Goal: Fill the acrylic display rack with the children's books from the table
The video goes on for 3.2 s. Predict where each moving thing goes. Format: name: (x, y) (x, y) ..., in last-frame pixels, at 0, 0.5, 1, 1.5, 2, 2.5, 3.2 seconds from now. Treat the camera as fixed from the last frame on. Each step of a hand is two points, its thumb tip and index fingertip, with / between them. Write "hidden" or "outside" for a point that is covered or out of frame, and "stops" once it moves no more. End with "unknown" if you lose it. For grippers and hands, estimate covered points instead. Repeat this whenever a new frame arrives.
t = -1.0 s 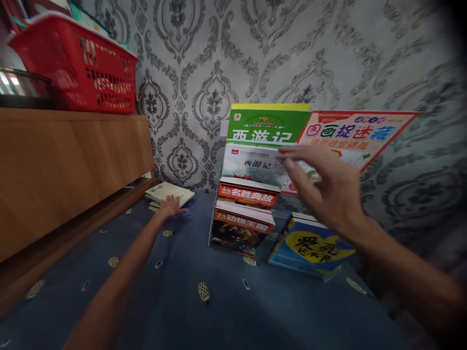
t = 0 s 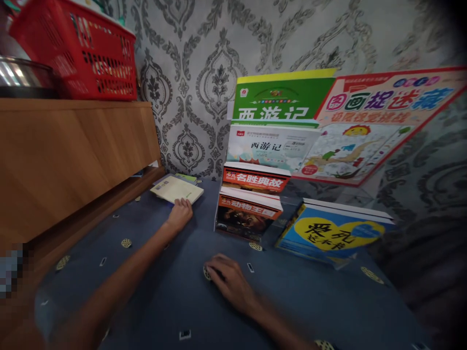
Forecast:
cream and green Three Kingdoms book (三国演义): (177, 190) (176, 248) (171, 269) (173, 265) (178, 265) (181, 267) (177, 299)
left hand: (186, 210)/(189, 201) (207, 280)/(208, 267) (199, 275)/(197, 257) (173, 235)/(175, 223) (166, 232)/(174, 226) (168, 232)/(174, 226) (171, 237)/(172, 235)
right hand: (207, 267)/(202, 272) (213, 268)/(205, 265) (194, 265)/(189, 252) (185, 269)/(185, 249) (177, 248)/(184, 231) (194, 261)/(199, 241) (192, 338)/(199, 288)

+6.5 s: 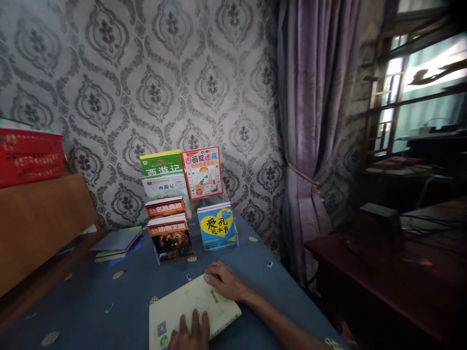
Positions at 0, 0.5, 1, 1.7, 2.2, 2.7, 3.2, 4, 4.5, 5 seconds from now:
cream and green Three Kingdoms book (三国演义): (193, 311) (178, 306) (167, 327) (169, 330) (170, 329) (169, 333) (167, 329) (165, 325) (163, 329) (162, 330)
right hand: (204, 278)/(203, 280) (215, 245)/(206, 264) (192, 282)/(190, 291) (189, 297)/(183, 301) (190, 300)/(183, 307) (191, 299)/(184, 306) (194, 287)/(186, 280) (190, 302)/(183, 294) outside/(175, 314) outside/(174, 315)

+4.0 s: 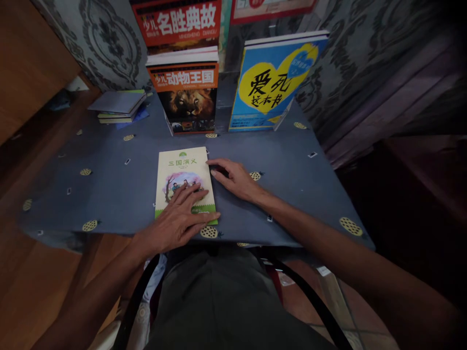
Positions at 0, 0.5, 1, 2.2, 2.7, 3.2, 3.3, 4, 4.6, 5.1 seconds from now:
cream and green Three Kingdoms book (三国演义): (185, 185) (183, 187) (183, 187) (186, 189) (186, 189) (186, 188) (186, 188) (181, 184) (174, 182) (174, 182)
left hand: (202, 222)/(220, 217) (197, 225)/(218, 225) (160, 235)/(182, 228) (168, 179)/(172, 167) (168, 180)/(172, 167) (168, 178)/(171, 168) (168, 178)/(171, 168) (165, 174)/(169, 164) (179, 156)/(185, 148) (170, 149)/(175, 142)
right hand: (212, 172)/(204, 164) (202, 204)/(194, 178) (202, 209)/(193, 178) (193, 181)/(189, 160) (197, 179)/(198, 157) (202, 196)/(201, 174) (205, 204)/(202, 181) (203, 212)/(199, 183) (192, 185)/(188, 168) (195, 188)/(187, 171)

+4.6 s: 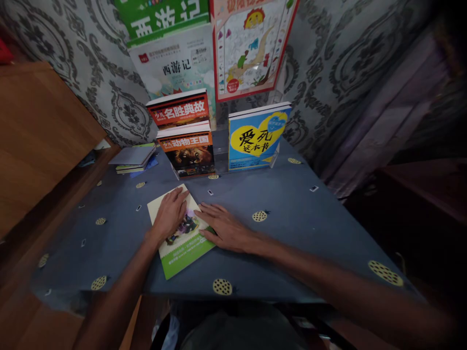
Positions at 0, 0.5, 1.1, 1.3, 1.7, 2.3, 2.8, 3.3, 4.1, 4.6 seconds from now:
cream and green Three Kingdoms book (三国演义): (181, 228) (181, 228) (180, 228) (179, 229) (179, 227) (181, 232) (182, 226) (183, 223) (182, 211) (182, 218)
left hand: (185, 201)/(190, 192) (176, 195)/(181, 187) (171, 195)/(176, 190) (171, 195)/(176, 190) (159, 196)/(169, 190) (157, 196)/(164, 192) stops
right hand: (199, 232)/(193, 213) (202, 235)/(193, 217) (205, 229)/(193, 220) (205, 227)/(193, 219) (210, 235)/(193, 224) (212, 257)/(201, 235) (188, 232)/(183, 212) (178, 206)/(180, 190) (177, 197)/(179, 182) (179, 198)/(181, 183)

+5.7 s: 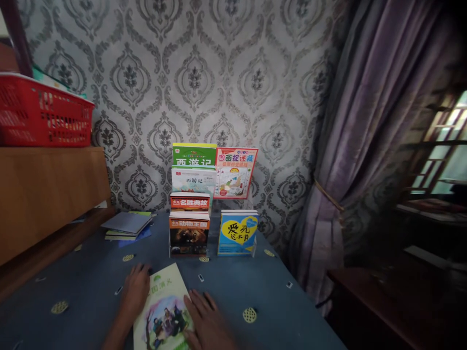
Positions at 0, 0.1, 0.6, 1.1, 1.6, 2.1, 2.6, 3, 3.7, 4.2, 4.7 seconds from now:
cream and green Three Kingdoms book (三国演义): (165, 316) (165, 317) (164, 328) (167, 322) (168, 318) (165, 318) (161, 328) (172, 319) (186, 309) (200, 301) (199, 303)
left hand: (145, 275)/(152, 269) (144, 275)/(151, 270) (144, 273)/(146, 272) (190, 324)/(194, 302) outside/(199, 312) (162, 324)/(153, 302) (138, 309)/(138, 302) (145, 292)/(158, 287) (174, 280)/(166, 275) (170, 283)/(180, 286) (177, 309)/(168, 328)
right hand: (182, 335)/(181, 299) (185, 345)/(182, 307) outside/(185, 315) outside/(192, 299) outside/(192, 302) (177, 341)/(178, 293) (174, 339)/(177, 293) (189, 303)/(190, 275) (206, 285)/(194, 284) (225, 289)/(209, 279) (228, 293)/(220, 300)

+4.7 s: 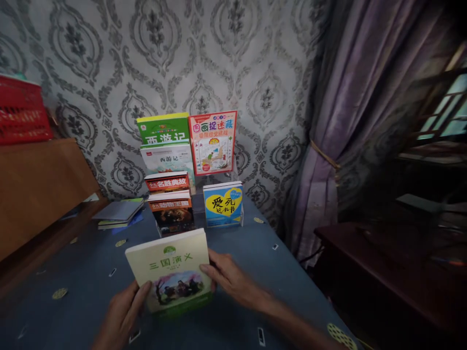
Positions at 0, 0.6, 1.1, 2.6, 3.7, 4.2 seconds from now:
cream and green Three Kingdoms book (三国演义): (174, 276) (198, 227) (228, 141) (219, 172) (221, 178) (221, 177)
left hand: (151, 284)/(149, 300) (178, 230)/(175, 237) (203, 145)/(200, 151) (199, 168)/(201, 170) unknown
right hand: (198, 265)/(194, 271) (224, 219)/(217, 224) (252, 141)/(239, 137) (230, 168)/(225, 167) (229, 169)/(234, 179) (231, 169)/(235, 181)

